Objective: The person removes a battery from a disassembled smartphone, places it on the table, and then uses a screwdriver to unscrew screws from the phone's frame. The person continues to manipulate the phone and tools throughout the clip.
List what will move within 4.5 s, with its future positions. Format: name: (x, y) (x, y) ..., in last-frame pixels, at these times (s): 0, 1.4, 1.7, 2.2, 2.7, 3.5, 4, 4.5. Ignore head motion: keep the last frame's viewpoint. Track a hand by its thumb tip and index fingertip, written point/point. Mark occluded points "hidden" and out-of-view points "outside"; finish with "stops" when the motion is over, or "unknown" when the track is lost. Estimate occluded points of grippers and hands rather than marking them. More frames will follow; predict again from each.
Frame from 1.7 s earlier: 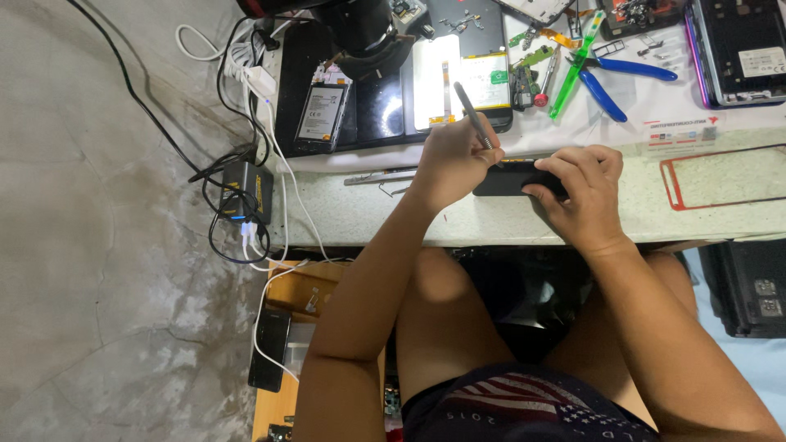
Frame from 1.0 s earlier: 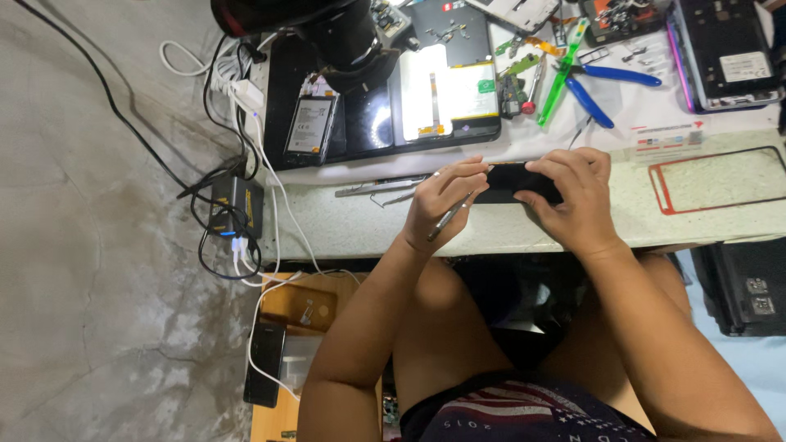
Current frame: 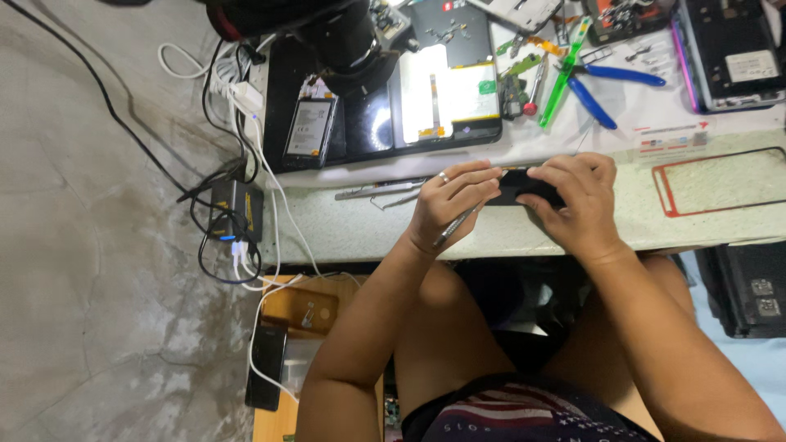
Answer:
black phone screen and frame assembly: (518, 187) (486, 278) (459, 282) (436, 288) (428, 287) (423, 292) (422, 289) (419, 285)
silver metal precision knife: (458, 222) (418, 235) (377, 270) (360, 346) (354, 338) (356, 334) (358, 278) (365, 254)
left hand: (496, 192)/(496, 185) (457, 267)/(448, 263) (424, 286)/(420, 274) (396, 299)/(398, 297) (388, 297)/(389, 296) (387, 301)/(388, 299) (391, 284)/(385, 284) (398, 276)/(387, 269)
right hand: (521, 198)/(534, 172) (488, 288)/(500, 269) (465, 290)/(474, 269) (442, 292)/(453, 266) (435, 289)/(443, 265) (429, 292)/(436, 272) (419, 295)/(426, 279) (420, 293)/(427, 275)

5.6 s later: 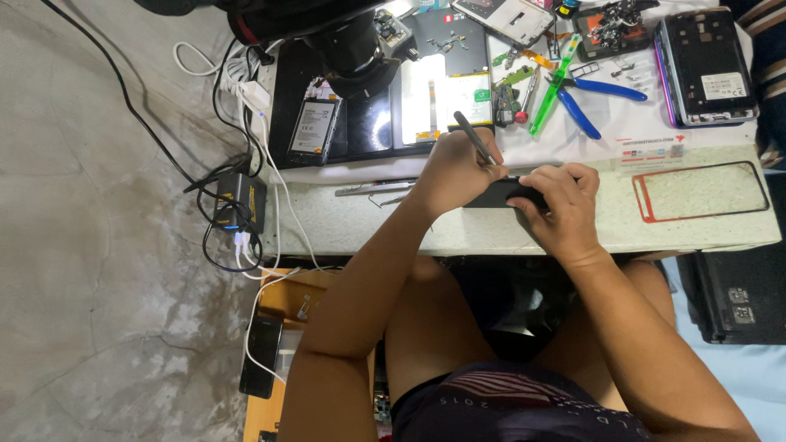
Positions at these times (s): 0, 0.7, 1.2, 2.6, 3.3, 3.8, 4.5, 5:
black phone screen and frame assembly: (510, 193) (516, 191) (494, 194) (491, 179) (478, 180) (486, 172) (485, 172) (484, 162)
silver metal precision knife: (478, 141) (474, 188) (440, 221) (464, 194) (450, 194) (428, 174) (429, 189) (390, 163)
left hand: (504, 172)/(493, 164) (504, 186)/(496, 177) (458, 181)/(461, 164) (473, 188)/(466, 178) (469, 189)/(460, 175) (451, 161)/(450, 150) (447, 160)/(447, 142) (415, 146)/(423, 138)
right hand: (509, 202)/(527, 180) (509, 202)/(526, 178) (497, 199)/(502, 184) (419, 276)/(423, 270) (426, 275)/(429, 271) (501, 193)/(493, 147) (493, 198)/(494, 150) (491, 187)/(487, 143)

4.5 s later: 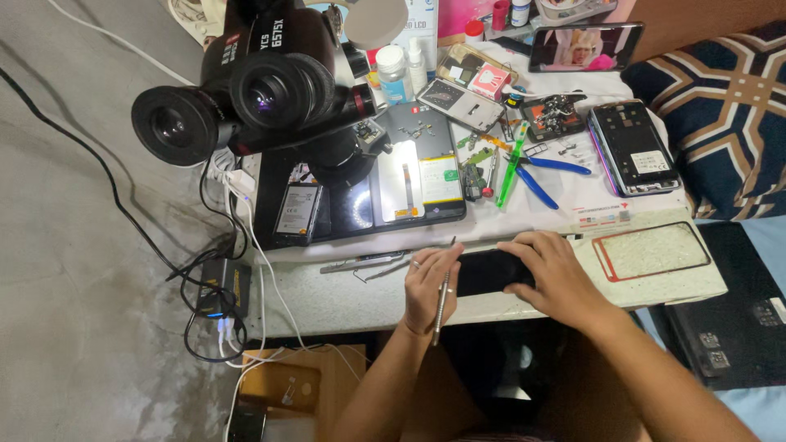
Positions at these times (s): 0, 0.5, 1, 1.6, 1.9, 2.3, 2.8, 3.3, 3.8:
black phone screen and frame assembly: (499, 270) (494, 257) (504, 257) (489, 253) stops
silver metal precision knife: (442, 295) (392, 263) (397, 264) (417, 262) (418, 260) (423, 259) (444, 266) (407, 240) (409, 245)
left hand: (457, 260)/(457, 244) (418, 245)/(425, 234) (432, 249)/(431, 239) (448, 244)/(445, 242) (448, 241)/(446, 243) (452, 241)/(448, 240) (457, 241)/(453, 237) (445, 235)/(443, 236) (446, 239)/(444, 238)
right hand: (508, 293)/(503, 245) (504, 281)/(496, 239) (493, 265)/(511, 233) (483, 263)/(497, 230) (483, 263)/(497, 230) (483, 263)/(497, 231) (485, 264)/(502, 232) stops

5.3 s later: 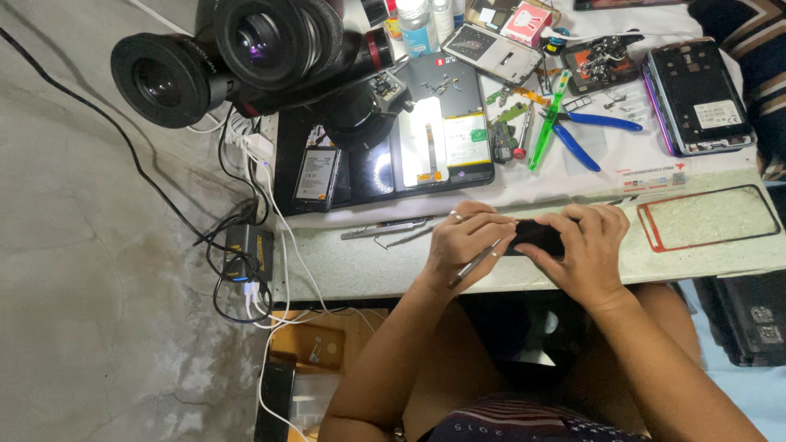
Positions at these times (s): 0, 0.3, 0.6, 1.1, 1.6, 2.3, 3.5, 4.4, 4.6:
silver metal precision knife: (475, 262) (486, 261) (482, 270) (470, 254) (466, 283) (474, 286) (473, 217) (481, 231) (479, 215)
left hand: (509, 237)/(510, 230) (525, 239)/(522, 234) (519, 243)/(516, 238) (515, 234)/(508, 225) (510, 259)/(498, 252) (511, 251)/(510, 245) (517, 235)/(506, 228) stops
right hand: (521, 249)/(543, 218) (523, 251)/(541, 220) (523, 254)/(542, 223) (523, 258)/(549, 227) (526, 251)/(552, 227) stops

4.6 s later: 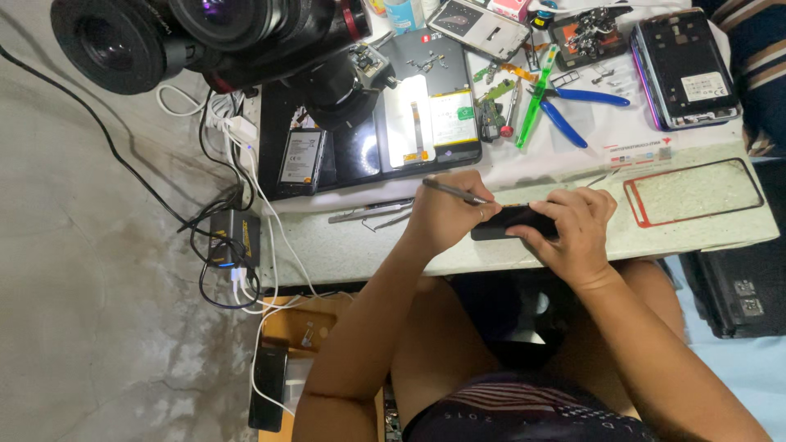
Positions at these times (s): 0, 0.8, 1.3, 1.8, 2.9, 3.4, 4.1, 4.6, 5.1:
black phone screen and frame assembly: (517, 221) (518, 223) (509, 223) (495, 214) (483, 203) (474, 208) (473, 218) (451, 186) (401, 145)
silver metal precision knife: (458, 193) (457, 180) (451, 251) (362, 231) (406, 190) (439, 201) (431, 200) (379, 200) (323, 145)
left hand: (497, 211)/(484, 205) (494, 211)/(480, 203) (495, 232)/(481, 220) (372, 215)/(370, 223) (420, 196)/(417, 203) (439, 201)/(432, 195) (435, 205)/(428, 215) (397, 197)/(404, 205) (346, 150)/(358, 167)
right hand: (512, 232)/(537, 205) (511, 236)/(529, 213) (503, 233)/(520, 206) (499, 218)/(509, 199) (501, 190)/(502, 182) (489, 196)/(494, 188) (500, 200)/(503, 193) (503, 185)/(507, 169) (447, 131)/(445, 121)

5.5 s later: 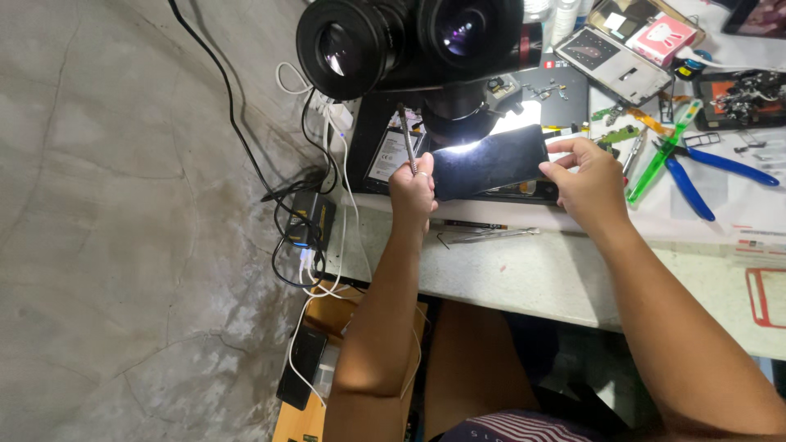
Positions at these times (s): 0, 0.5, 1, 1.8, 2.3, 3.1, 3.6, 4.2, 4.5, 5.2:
black phone screen and frame assembly: (489, 162) (496, 159) (543, 195) (589, 266) (629, 287) (665, 271) (658, 270) (649, 262) (651, 264) (645, 263)
silver metal precision knife: (408, 142) (413, 141) (440, 182) (508, 240) (574, 208) (542, 274) (523, 295) (523, 290) (522, 290) (522, 277)
left hand: (429, 154)/(431, 173) (435, 157)/(443, 166) (471, 196)/(477, 207) (527, 260)/(531, 256) (580, 236)/(585, 229) (559, 274)/(571, 271) (569, 303)/(568, 298) (569, 301)/(570, 291) (569, 299)/(570, 292) (567, 293)/(568, 290)
right hand: (544, 166)/(548, 152) (551, 164)/(556, 149) (615, 191)/(609, 179) (659, 289)/(672, 256) (711, 294)/(607, 284) (670, 316)/(622, 247) (667, 310)/(615, 251) (670, 293)/(609, 245) (672, 298)/(610, 245) (664, 300)/(602, 247)

